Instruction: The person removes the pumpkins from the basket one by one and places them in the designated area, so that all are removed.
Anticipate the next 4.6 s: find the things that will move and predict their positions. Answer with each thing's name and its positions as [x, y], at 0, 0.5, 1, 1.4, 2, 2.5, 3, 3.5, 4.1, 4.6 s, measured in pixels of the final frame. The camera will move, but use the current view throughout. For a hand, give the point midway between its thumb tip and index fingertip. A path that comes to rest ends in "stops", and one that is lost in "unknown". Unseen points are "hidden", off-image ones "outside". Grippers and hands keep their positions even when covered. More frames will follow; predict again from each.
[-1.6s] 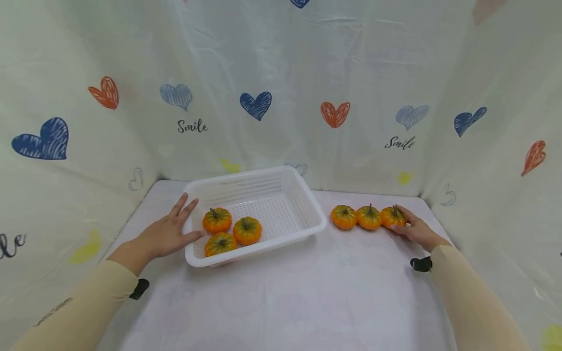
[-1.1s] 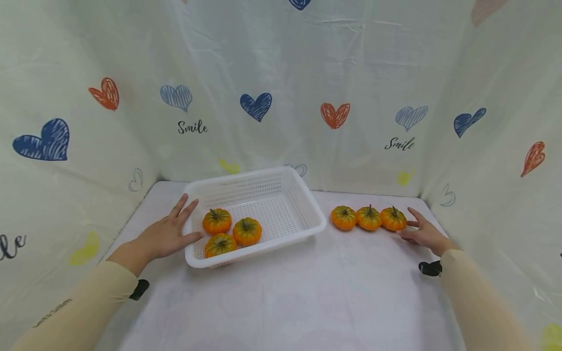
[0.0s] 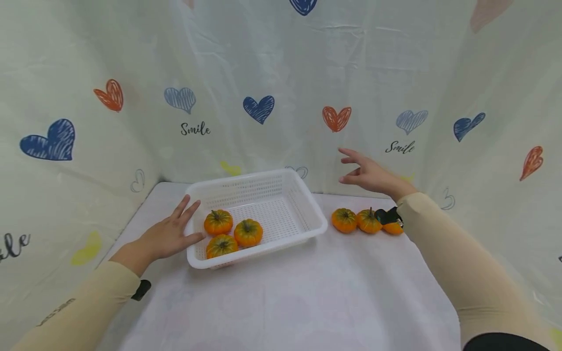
small orange pumpkin: [249, 233] [249, 233] [249, 233] [249, 233] [245, 229] [245, 226] [249, 222] [251, 221] [259, 205] [267, 198]
right hand: [338, 164] [264, 180] [243, 205] [242, 215] [239, 226] [241, 225] [244, 223] [245, 220] [252, 206] [262, 198]

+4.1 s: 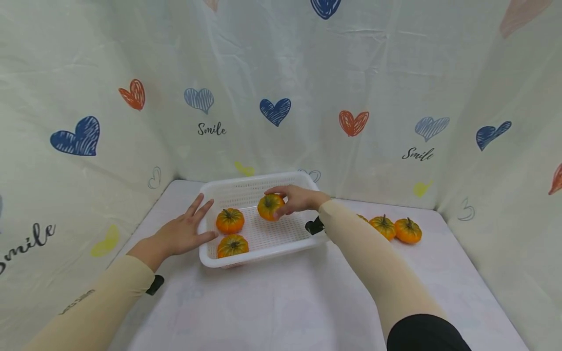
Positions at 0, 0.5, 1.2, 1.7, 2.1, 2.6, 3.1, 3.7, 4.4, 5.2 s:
small orange pumpkin: [271, 207] [280, 200] [304, 187] [319, 193] [335, 198] [352, 212] [359, 231] [357, 251] stops
right hand: [265, 207] [275, 200] [300, 186] [316, 191] [332, 196] [351, 211] [361, 232] [358, 248] stops

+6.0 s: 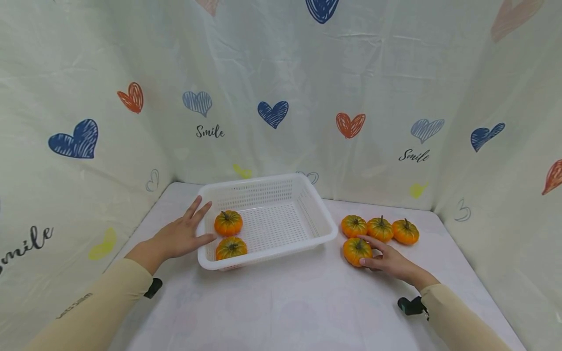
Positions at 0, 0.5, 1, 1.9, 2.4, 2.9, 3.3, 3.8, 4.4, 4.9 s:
right hand: [359, 251] [359, 251] [359, 251] [375, 242] [348, 207] [309, 189] [267, 188] [237, 203] [231, 213] [224, 221]

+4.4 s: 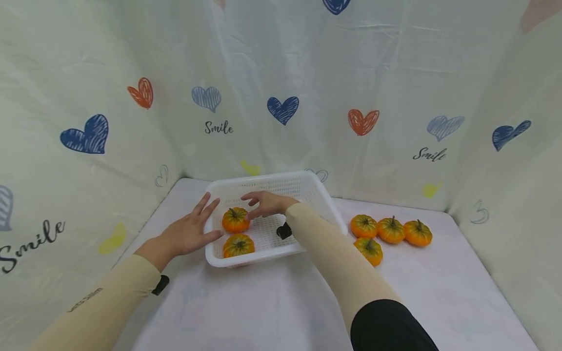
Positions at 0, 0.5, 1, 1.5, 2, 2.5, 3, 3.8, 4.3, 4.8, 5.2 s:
small orange pumpkin: [236, 220] [235, 220] [235, 221] [248, 211] [262, 204] [284, 202] [323, 208] [382, 232] [394, 239] [399, 252] [397, 255]
right hand: [239, 210] [232, 219] [229, 221] [241, 212] [255, 205] [279, 202] [321, 208] [382, 230] [395, 239] [398, 252] [396, 254]

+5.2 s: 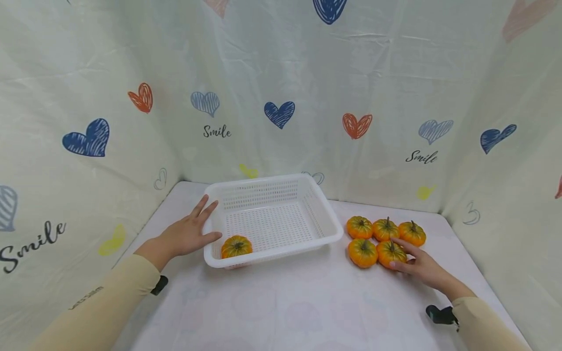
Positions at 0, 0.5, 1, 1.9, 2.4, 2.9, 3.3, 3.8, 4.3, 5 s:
right hand: [391, 254] [390, 255] [393, 255] [380, 217] [318, 189] [265, 198] [239, 219] [239, 236] [230, 243] [233, 236]

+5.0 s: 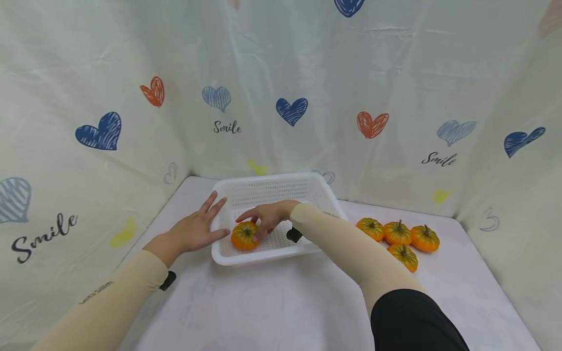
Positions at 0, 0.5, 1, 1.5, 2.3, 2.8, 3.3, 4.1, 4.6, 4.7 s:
small orange pumpkin: [245, 236] [245, 237] [251, 226] [263, 212] [289, 208] [308, 208] [348, 213] [415, 237] [437, 251] [440, 254]
right hand: [241, 234] [240, 236] [246, 227] [258, 212] [285, 206] [305, 206] [347, 212] [417, 233] [442, 249] [443, 253]

